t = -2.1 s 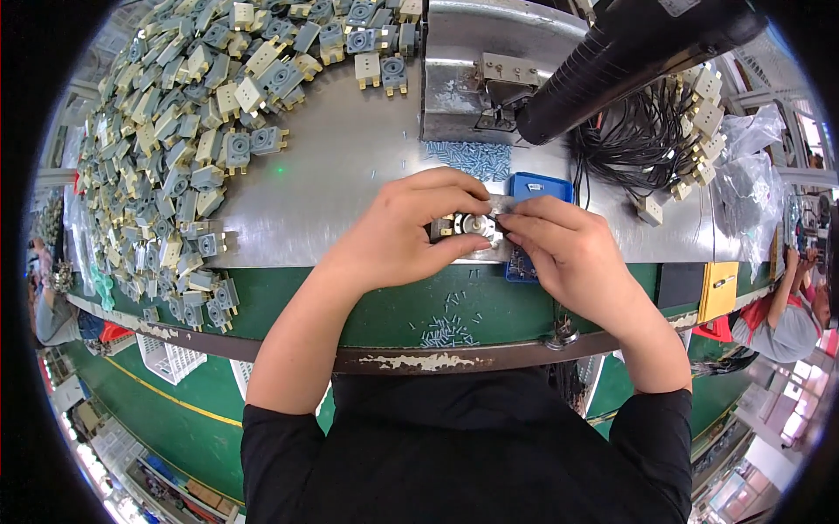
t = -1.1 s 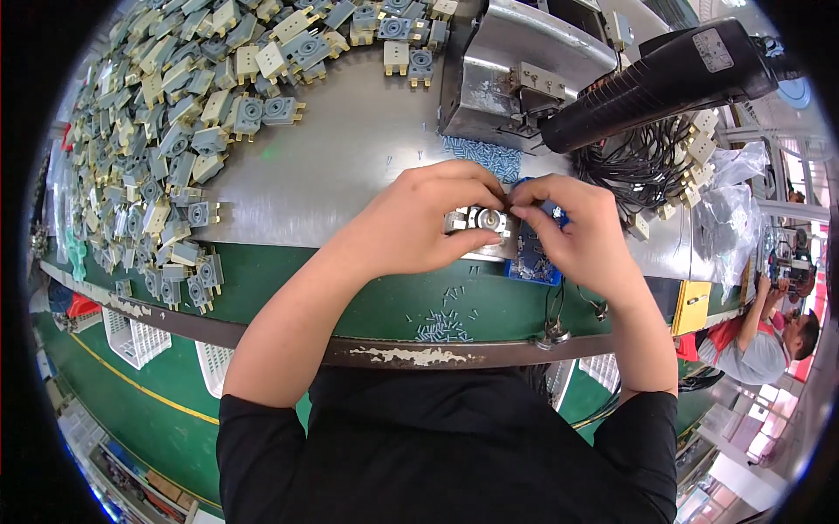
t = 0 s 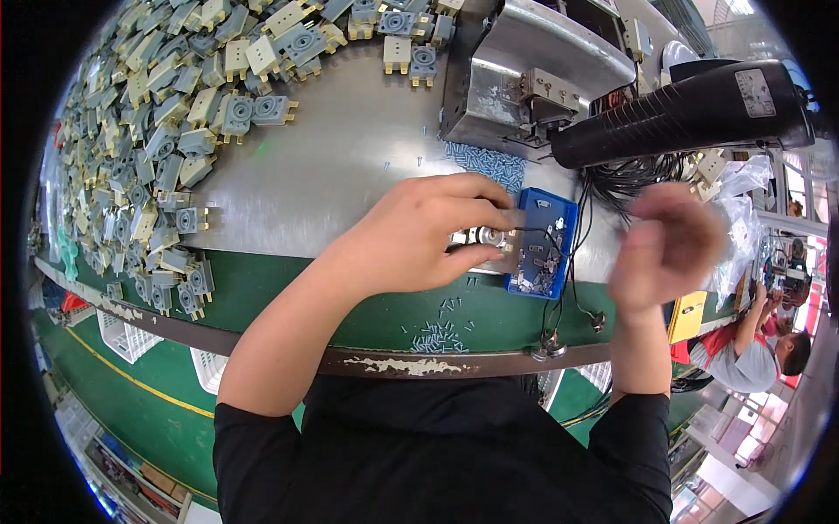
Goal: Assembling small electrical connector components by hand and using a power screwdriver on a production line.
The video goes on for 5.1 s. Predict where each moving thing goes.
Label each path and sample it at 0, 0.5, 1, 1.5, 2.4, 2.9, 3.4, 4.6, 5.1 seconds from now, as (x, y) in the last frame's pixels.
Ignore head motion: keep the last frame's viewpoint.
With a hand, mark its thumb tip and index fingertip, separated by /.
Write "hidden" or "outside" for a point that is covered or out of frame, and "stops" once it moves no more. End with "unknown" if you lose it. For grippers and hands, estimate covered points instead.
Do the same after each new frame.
black power screwdriver: (682, 115) (705, 82) (695, 65) (704, 65) (700, 69) (667, 206) (668, 211) (730, 98) (701, 66)
right hand: (631, 222)/(683, 197) (797, 149)/outside (796, 134)/outside unknown

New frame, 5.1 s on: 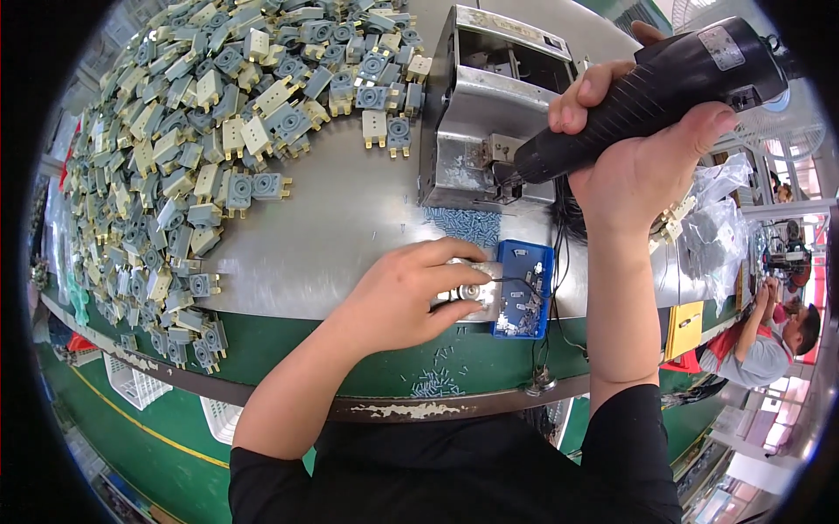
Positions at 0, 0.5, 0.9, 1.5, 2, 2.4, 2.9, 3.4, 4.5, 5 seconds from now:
black power screwdriver: (649, 98) (645, 104) (644, 180) (651, 217) (666, 221) (657, 220) (582, 226) (555, 234) (634, 175) (631, 148)
connector assembly with metal cap and black wire: (461, 291) (461, 292) (455, 287) (466, 298) (462, 296) (462, 298) (460, 290) (463, 288) (467, 291) (473, 308)
left hand: (472, 308)/(483, 281) (471, 308)/(483, 281) (479, 294)/(475, 258) (469, 298)/(467, 285) (463, 286)/(461, 278) (461, 290)/(459, 281) (478, 310)/(475, 278) (478, 305)/(473, 276) (473, 304)/(485, 271) (481, 322)/(487, 294)
right hand: (750, 141)/(624, 27) (748, 136)/(605, 27) (788, 287)/(603, 62) (778, 311)/(582, 75) (785, 356)/(637, 87) (783, 348)/(642, 87) (741, 352)/(557, 88) (693, 346)/(524, 107) (743, 228)/(609, 67) (530, 312)/(538, 229)

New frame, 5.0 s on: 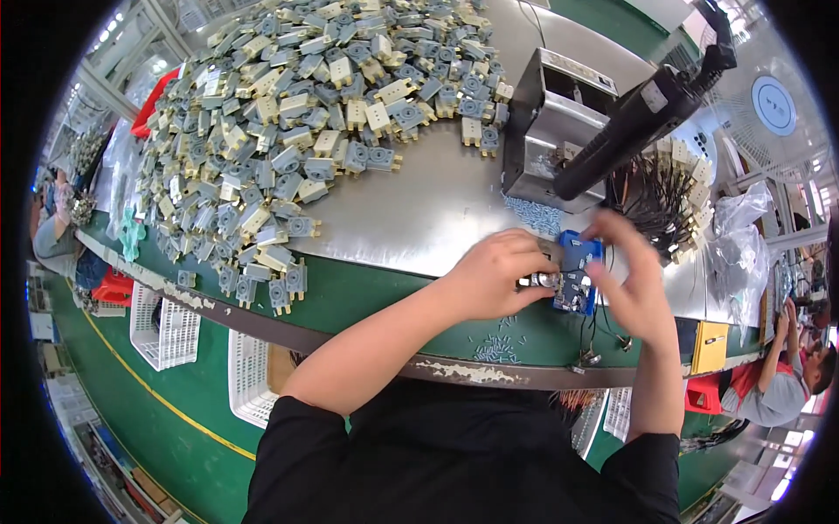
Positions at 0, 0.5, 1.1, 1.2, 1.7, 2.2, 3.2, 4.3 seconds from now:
connector assembly with metal cap and black wire: (540, 279) (551, 264) (710, 188) (706, 165) hidden hidden hidden hidden
clear plastic bag of parts: (738, 266) (738, 266) (738, 266) (738, 266) (738, 266) (739, 277) (495, 275) (408, 388)
left hand: (544, 295)/(552, 269) (553, 279)/(555, 249) (545, 298)/(537, 263) (545, 296)/(536, 270) (534, 302)/(525, 283) (542, 303)/(535, 287) (420, 333)/(455, 277) (355, 424)/(373, 363)
right hand: (588, 272)/(595, 213) (560, 282)/(567, 255) (705, 187)/(703, 201) (696, 168)/(707, 180) (731, 228)/(743, 228) (750, 275)/(747, 289) (742, 401)/(617, 380) (411, 421)/(354, 370)

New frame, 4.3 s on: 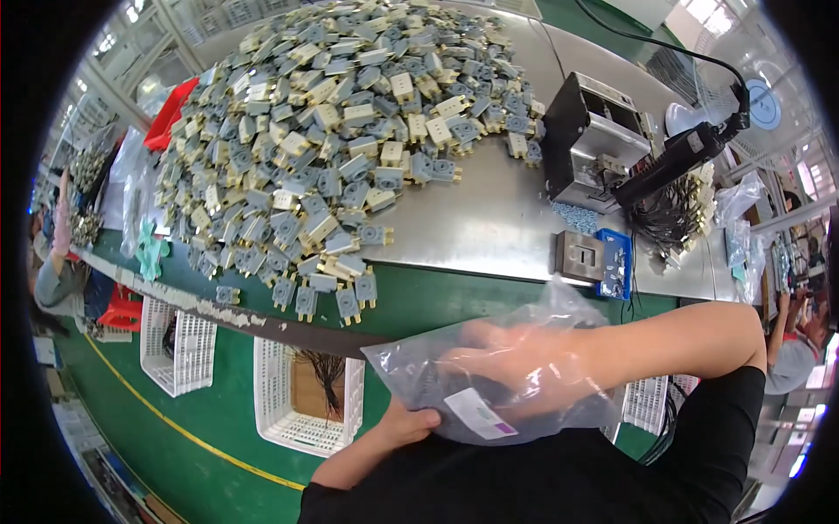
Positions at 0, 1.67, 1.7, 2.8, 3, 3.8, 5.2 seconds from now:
clear plastic bag of parts: (492, 377) (215, 321) (210, 319) (556, 180) (723, 242) (735, 240) (735, 240)
round metal cap with black wire: (647, 326) (647, 326) (647, 326) (647, 326) (647, 326) (647, 326) (677, 331)
left hand: (440, 422)/(445, 362) (245, 374)/(249, 332) (240, 370)/(240, 330) (486, 344)/(486, 261) (556, 359)/(558, 289) (553, 299)/(563, 278) (606, 340)/(612, 327)
right hand: (505, 404)/(447, 366) (500, 148)/(508, 135) (499, 147)/(512, 136) (612, 258)/(596, 192) (763, 253)/(757, 245) (724, 237)/(718, 238) (672, 274)/(655, 259)

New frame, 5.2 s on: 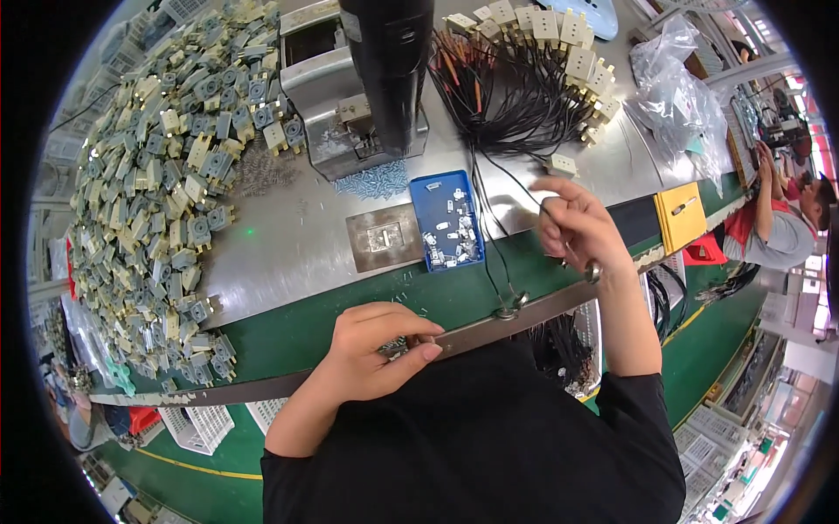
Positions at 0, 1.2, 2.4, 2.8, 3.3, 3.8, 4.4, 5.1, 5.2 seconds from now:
round metal cap with black wire: (593, 271) (397, 238) (394, 256) (399, 266) (389, 271) (382, 267) (373, 240) (403, 235) (408, 235)
left hand: (436, 349)/(437, 333) (387, 239)/(383, 253) (382, 253)/(409, 230) (392, 276)/(407, 241) (396, 290)/(377, 258) (395, 287)/(371, 260) (359, 241)/(362, 235) (393, 247)/(410, 233) (381, 233)/(414, 248)
right hand: (551, 205)/(524, 185) (417, 238)/(409, 231) (427, 234)/(428, 226) (412, 263)/(423, 250) (403, 259)/(405, 247) (402, 257)/(411, 248) (404, 245)/(384, 224) (429, 230)/(396, 217) (436, 232)/(406, 221)

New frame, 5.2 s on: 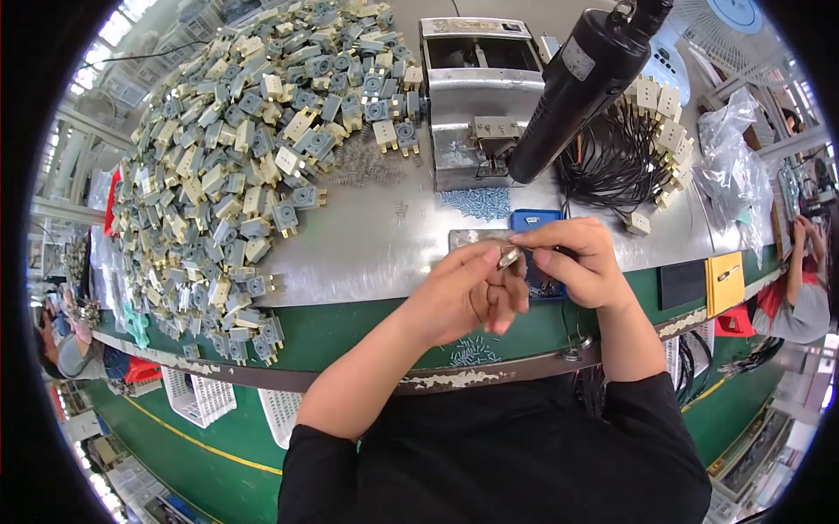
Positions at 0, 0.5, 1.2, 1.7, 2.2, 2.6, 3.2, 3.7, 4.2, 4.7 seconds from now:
round metal cap with black wire: (509, 257) (491, 242) (491, 243) (487, 238) (487, 231) (490, 240) (488, 231) (486, 231) (493, 235) (555, 258)
left hand: (494, 248)/(519, 269) (493, 254)/(492, 235) (489, 247)/(491, 229) (484, 248)/(479, 218) (488, 235)/(482, 214) (495, 241)/(499, 246) (494, 239)/(487, 247) (494, 240)/(481, 245) (491, 230)/(501, 249) (305, 265)/(285, 246)
right hand: (540, 259)/(515, 242) (522, 264)/(495, 227) (528, 257)/(494, 225) (525, 238)/(505, 217) (516, 237)/(497, 216) (525, 245)/(491, 219) (517, 247)/(499, 222) (514, 247)/(497, 218) (524, 247)/(505, 224) (553, 265)/(549, 246)

